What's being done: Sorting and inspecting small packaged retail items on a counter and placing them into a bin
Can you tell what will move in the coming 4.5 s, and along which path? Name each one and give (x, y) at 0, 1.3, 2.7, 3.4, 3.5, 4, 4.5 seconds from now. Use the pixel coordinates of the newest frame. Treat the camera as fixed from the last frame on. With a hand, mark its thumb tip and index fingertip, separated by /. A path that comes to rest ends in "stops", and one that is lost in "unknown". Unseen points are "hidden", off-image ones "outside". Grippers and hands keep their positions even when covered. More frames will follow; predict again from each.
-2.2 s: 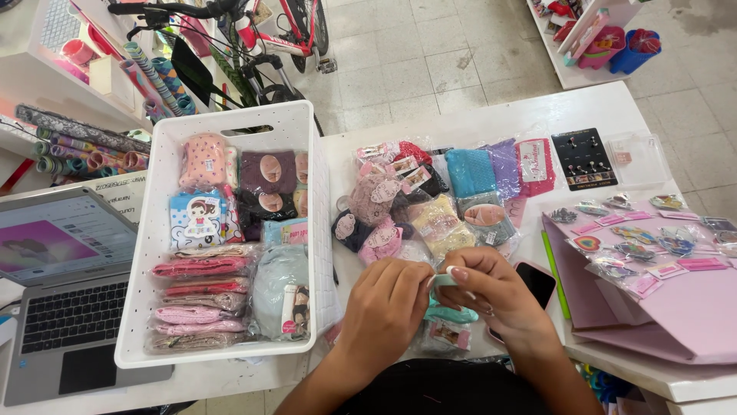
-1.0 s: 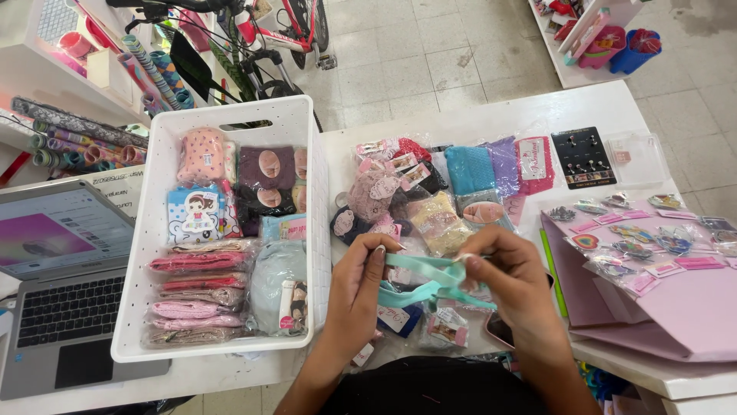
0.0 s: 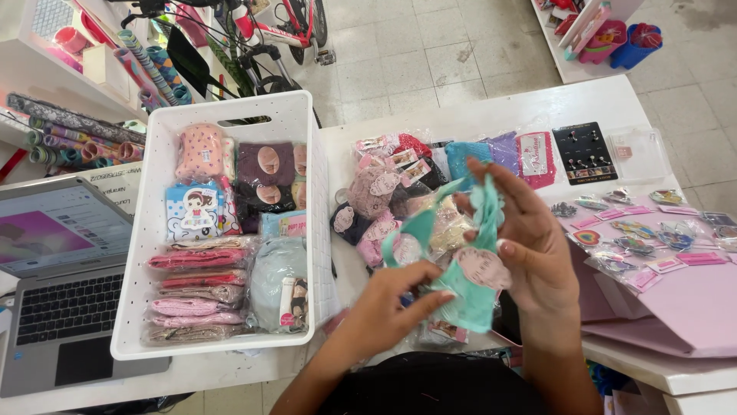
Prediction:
mint green underwear with tag: (461, 263) (449, 279) (450, 293) (453, 299) (454, 304) (453, 310) (462, 327)
left hand: (450, 294)/(448, 293) (439, 275)/(433, 265) (438, 269)/(432, 255) (444, 288)/(433, 279) (440, 287)/(434, 276) (447, 308)/(432, 304) (439, 283)/(426, 284)
right hand: (491, 250)/(492, 167) (456, 261)/(458, 260) (447, 264)/(451, 268) (444, 275)/(454, 296) (446, 277)/(458, 297) (469, 289)/(472, 307) (464, 272)/(464, 291)

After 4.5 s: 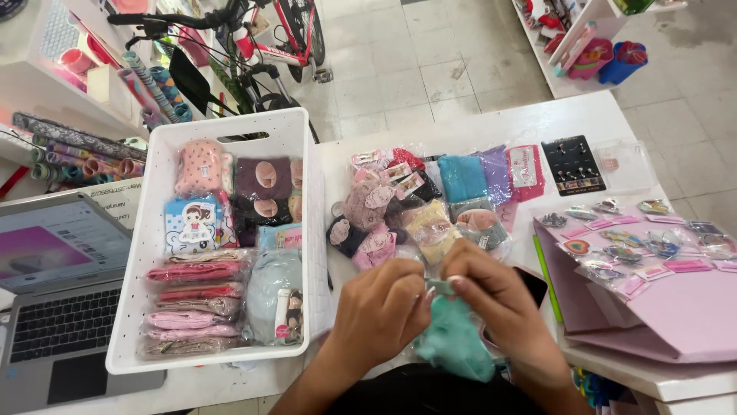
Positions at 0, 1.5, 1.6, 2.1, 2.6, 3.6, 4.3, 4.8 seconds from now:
mint green underwear with tag: (451, 334) (451, 326) (444, 331) (445, 331) (436, 337) (440, 331) (399, 353) (432, 327)
left hand: (428, 291)/(416, 292) (448, 315)/(435, 305) (439, 313)/(430, 301) (428, 313)/(427, 308) (433, 307)/(420, 298) (421, 313)/(417, 308) (420, 297)/(411, 301) (423, 298)/(424, 293)
right hand: (452, 280)/(454, 299) (442, 283)/(454, 305) (441, 292)/(454, 314) (456, 299)/(468, 318) (427, 314)/(430, 324) (471, 320)/(464, 339) (401, 328)/(411, 324) (431, 290)/(441, 313)

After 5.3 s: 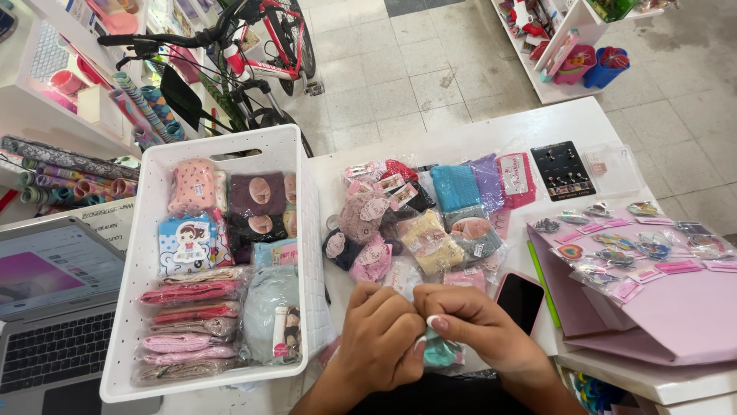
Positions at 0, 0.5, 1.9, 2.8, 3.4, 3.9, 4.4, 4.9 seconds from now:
mint green underwear with tag: (438, 349) (457, 334) (438, 336) (419, 335) (427, 342) (421, 354) (428, 307) (430, 295)
left hand: (422, 336)/(414, 336) (420, 332)/(406, 315) (422, 321)/(416, 317) (422, 311)/(414, 309) (421, 312)/(417, 310) (438, 321)/(425, 312) (411, 279)/(408, 276) (421, 269)/(417, 270)
right hand: (433, 320)/(452, 337) (506, 298)/(494, 321) (460, 309)/(468, 332) (428, 304)/(448, 321) (430, 306)/(452, 328) (440, 302)/(453, 326) (490, 267)/(493, 299) (457, 268)/(473, 294)

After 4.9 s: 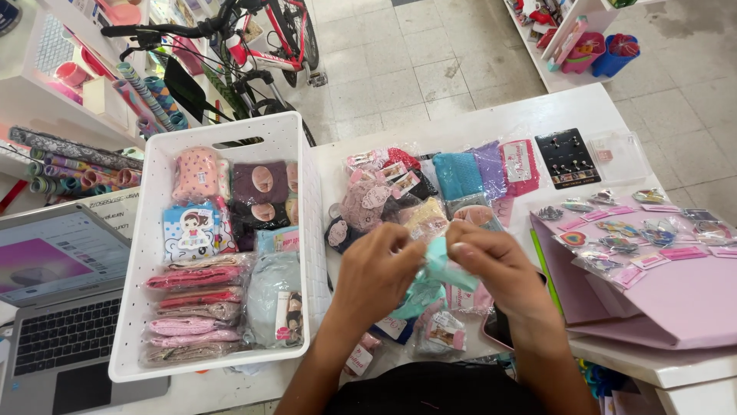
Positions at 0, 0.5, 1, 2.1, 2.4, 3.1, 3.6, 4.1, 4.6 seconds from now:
mint green underwear with tag: (431, 277) (427, 279) (420, 269) (423, 287) (435, 283) (460, 264) (440, 282) (434, 296) (438, 281)
left hand: (423, 252)/(418, 253) (428, 248)/(420, 252) (409, 245)/(406, 244) (423, 261)/(427, 250) (402, 252)/(407, 229) (356, 241)/(339, 219) (428, 257)/(430, 223) (440, 278)/(440, 267) (373, 252)/(380, 249)
right hand: (458, 249)/(474, 276) (440, 258)/(440, 276) (513, 234)/(517, 271) (430, 279)/(438, 239) (443, 261)/(440, 254) (514, 225)/(512, 223) (445, 260)/(441, 235) (458, 291)/(444, 239) (489, 298)/(480, 256)

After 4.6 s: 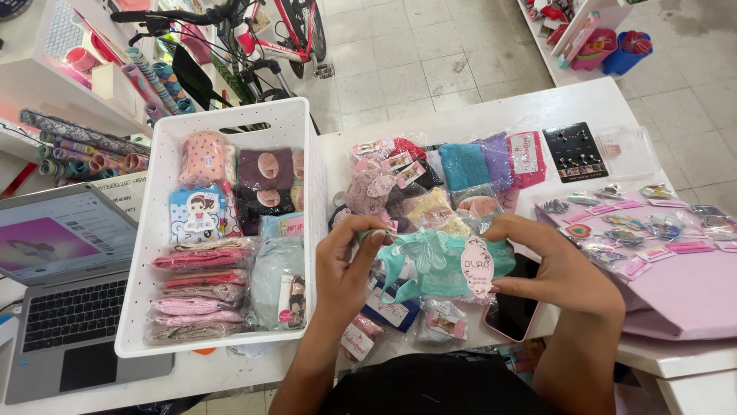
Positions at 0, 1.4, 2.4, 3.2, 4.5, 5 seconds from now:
mint green underwear with tag: (443, 264) (457, 239) (446, 237) (436, 237) (432, 215) (419, 237)
left hand: (380, 232)/(387, 230) (400, 252)/(391, 235) (338, 218)/(359, 208) (352, 222)/(347, 203) (322, 221)/(333, 222) (357, 221)/(356, 212)
right hand: (494, 283)/(486, 241) (536, 212)/(537, 196) (553, 186)/(555, 193) (519, 203)/(540, 172) (546, 179)/(569, 157) (475, 221)/(469, 204)

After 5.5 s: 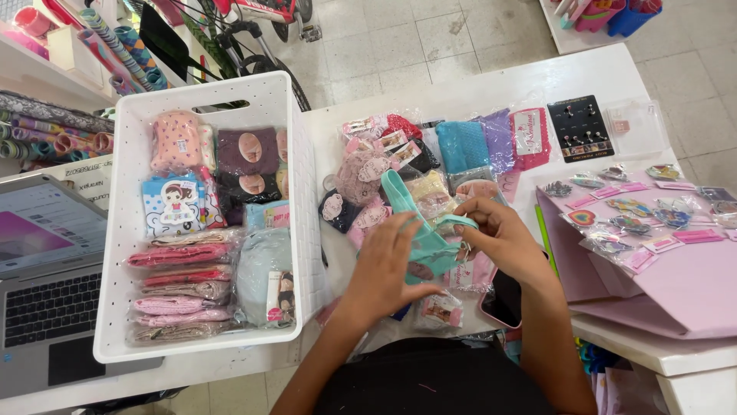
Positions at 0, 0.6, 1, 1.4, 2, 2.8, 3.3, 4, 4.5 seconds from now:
mint green underwear with tag: (424, 236) (426, 235) (408, 249) (412, 240) (430, 251) (441, 299) (459, 269) (472, 286) (471, 284)
left hand: (442, 292)/(421, 222) (429, 257)/(418, 250) (400, 224)/(411, 230) (409, 221)/(415, 243) (439, 246)/(416, 243) (436, 250)/(446, 248) (421, 253)/(420, 253) (427, 265)/(445, 255) (419, 271)/(439, 279)
right hand: (457, 230)/(454, 215) (459, 220)/(457, 188) (448, 237)/(459, 195) (455, 237)/(444, 207) (448, 239)/(441, 230) (454, 272)/(446, 253) (493, 246)/(486, 228) (502, 270)/(456, 249) (531, 224)/(537, 216)

